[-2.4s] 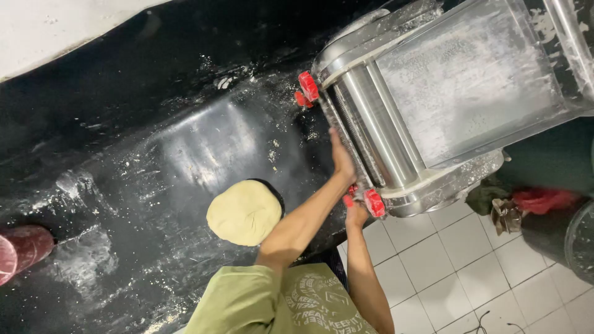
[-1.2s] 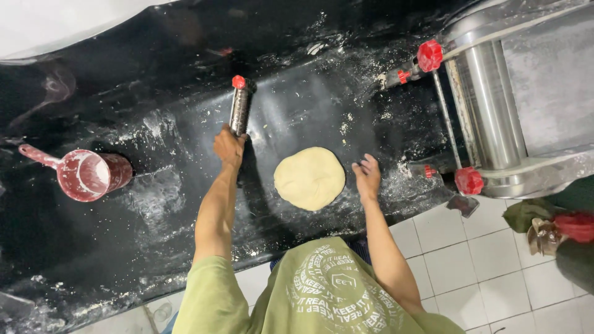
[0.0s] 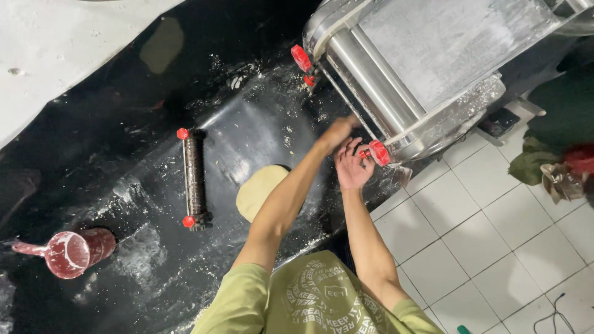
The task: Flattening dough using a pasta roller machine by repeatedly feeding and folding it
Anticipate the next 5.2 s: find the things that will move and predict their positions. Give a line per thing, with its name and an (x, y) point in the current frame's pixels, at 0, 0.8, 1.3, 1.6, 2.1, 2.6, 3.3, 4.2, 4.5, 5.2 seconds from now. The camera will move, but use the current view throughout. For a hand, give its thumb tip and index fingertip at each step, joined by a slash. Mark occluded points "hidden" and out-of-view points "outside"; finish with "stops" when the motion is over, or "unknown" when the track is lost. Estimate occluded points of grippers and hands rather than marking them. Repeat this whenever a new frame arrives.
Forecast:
large red adjustment knob: (301, 58) (304, 55) (304, 56) (295, 48) (303, 55) (300, 54) (303, 55) (296, 42) (298, 48) (300, 50)
large red adjustment knob: (379, 153) (378, 149) (379, 147) (374, 145) (375, 145) (377, 146) (372, 140) stops
left hand: (357, 121)/(362, 127) (319, 58)/(297, 39) (299, 37)/(311, 60) (304, 38)/(298, 50) (298, 36)/(310, 59) (296, 33)/(303, 54) (300, 35)/(306, 52) (299, 30)/(294, 35) (302, 27)/(302, 45) (299, 27)/(297, 44)
right hand: (366, 159)/(367, 145) (392, 148)/(370, 132) (386, 147)/(373, 135) (375, 134)/(368, 136) (383, 135)/(371, 135) (385, 143)/(372, 139) (376, 131)/(366, 136) (383, 136)/(370, 133) (384, 135)/(368, 135) (393, 142)/(371, 136)

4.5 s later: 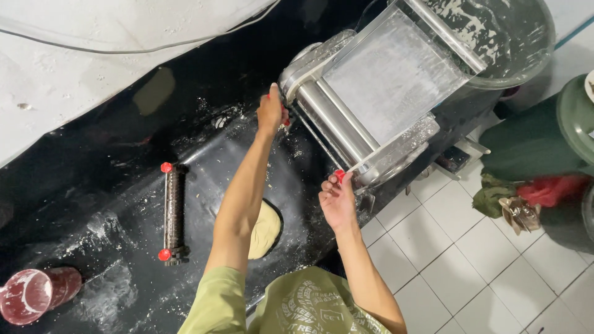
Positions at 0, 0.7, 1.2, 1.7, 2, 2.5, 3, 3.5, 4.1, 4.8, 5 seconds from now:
left hand: (279, 86)/(280, 99) (276, 86)/(275, 98) (275, 88)/(287, 113) (274, 90)/(282, 103) (283, 103)/(277, 97) (277, 92)/(278, 98) (284, 111)/(271, 93) (270, 96)/(283, 114) (275, 208)/(260, 177) (264, 221)/(258, 208) (264, 219)/(256, 210)
right hand: (352, 174)/(338, 174) (360, 180)/(341, 175) (356, 173)/(339, 178) (355, 174)/(340, 179) (350, 179)/(340, 180) (351, 175)/(339, 179) (350, 173)/(339, 178) (351, 182)/(339, 177) (346, 173)/(339, 177) (328, 220)/(329, 212) (376, 211)/(370, 206)

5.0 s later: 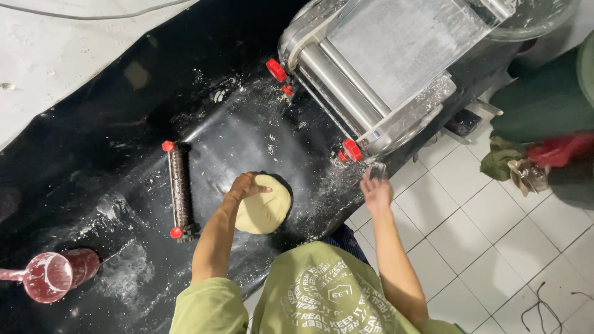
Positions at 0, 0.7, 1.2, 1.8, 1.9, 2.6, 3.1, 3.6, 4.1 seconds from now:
pale yellow dough: (263, 204) (249, 189) (249, 188) (228, 192) (224, 193) (188, 203) (350, 81) (408, 23) (402, 29)
left hand: (271, 191)/(262, 183) (258, 169)/(259, 180) (253, 162)/(268, 168) (232, 166)/(233, 175) (231, 161)/(233, 169) (248, 152)/(257, 153) (344, 71)/(331, 58) (369, 68)/(364, 44) (358, 78)/(352, 66)
right hand: (384, 178)/(378, 173) (392, 146)/(389, 150) (299, 174)/(291, 182) (270, 200)/(279, 182) (270, 199)/(279, 179) (313, 180)/(300, 153) (381, 96)/(406, 58) (399, 54)/(426, 23) (370, 101)/(378, 93)

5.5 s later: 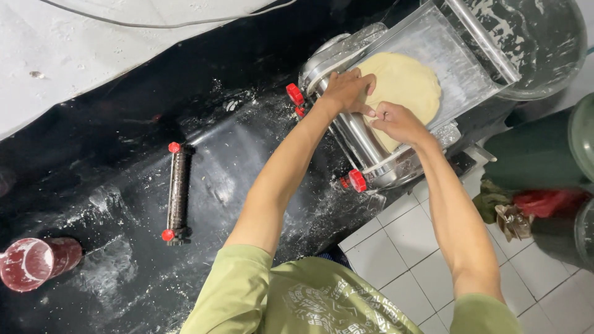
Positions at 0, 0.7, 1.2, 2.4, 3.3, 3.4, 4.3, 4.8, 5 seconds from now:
pale yellow dough: (399, 93) (393, 91) (392, 94) (388, 98) (382, 104) stops
left hand: (375, 116)/(369, 94) (365, 100)/(362, 88) (377, 108)/(373, 91) (369, 109)/(385, 61) (363, 115)/(382, 82) (364, 113)/(380, 83) (370, 111)/(378, 91) (368, 109)/(380, 90) (369, 105)/(378, 88)
right hand: (374, 124)/(380, 122) (369, 124)/(384, 122) (375, 117)/(388, 121) (372, 118)/(377, 134) (370, 125)/(395, 97) (370, 123)/(395, 100) (357, 118)/(381, 103) (367, 113)/(380, 107) (362, 113)/(379, 109)

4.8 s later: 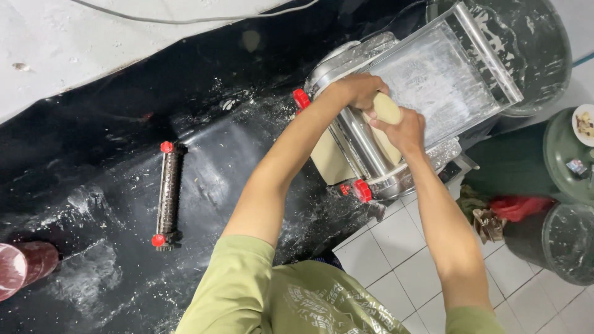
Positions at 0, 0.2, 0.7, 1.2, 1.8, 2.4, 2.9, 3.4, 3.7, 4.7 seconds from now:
pale yellow dough: (385, 114) (384, 114) (383, 115) (379, 116) (378, 115) (336, 162) (331, 155) (329, 152) (327, 157) (302, 169)
left hand: (374, 119)/(386, 100) (375, 115)/(385, 98) (369, 111)/(378, 97) (374, 110)/(375, 94) (371, 113)/(374, 100) (369, 107)/(370, 96) (318, 131)/(325, 134) (321, 112)/(339, 122) (323, 111)/(337, 121) (270, 183)/(270, 181)
right hand: (373, 123)/(385, 118) (368, 123)/(385, 119) (370, 121)/(388, 123) (368, 121)/(385, 126) (371, 116)/(388, 122) (369, 122)/(384, 127) (382, 129)/(382, 124) (321, 198)/(314, 192) (333, 167)/(323, 166) (296, 201)/(296, 200)

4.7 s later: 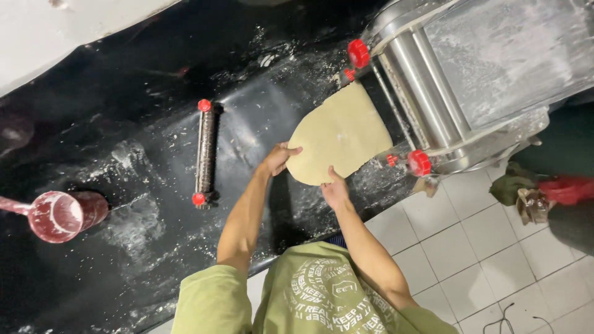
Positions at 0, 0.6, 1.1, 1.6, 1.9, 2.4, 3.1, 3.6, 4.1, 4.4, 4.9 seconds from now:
pale yellow dough: (339, 135) (290, 182) (287, 180) (305, 162) (295, 162) (287, 170) (285, 173) (318, 159) (547, 37) (545, 27) (529, 35)
left hand: (305, 148)/(305, 145) (245, 217)/(248, 215) (251, 222)/(241, 212) (262, 202)/(249, 192) (266, 177)/(265, 177) (265, 190)/(260, 185) (272, 199)/(259, 189) (295, 179)/(283, 166) (484, 77)/(458, 42) (448, 93)/(462, 68) (440, 76)/(442, 73)
right hand: (330, 168)/(329, 167) (286, 216)/(295, 218) (334, 142)/(338, 137) (361, 113)/(359, 109) (314, 163)/(309, 161) (262, 217)/(259, 215) (293, 168)/(304, 154) (331, 152)/(330, 136) outside (494, 89)/(502, 77) (464, 100)/(476, 87)

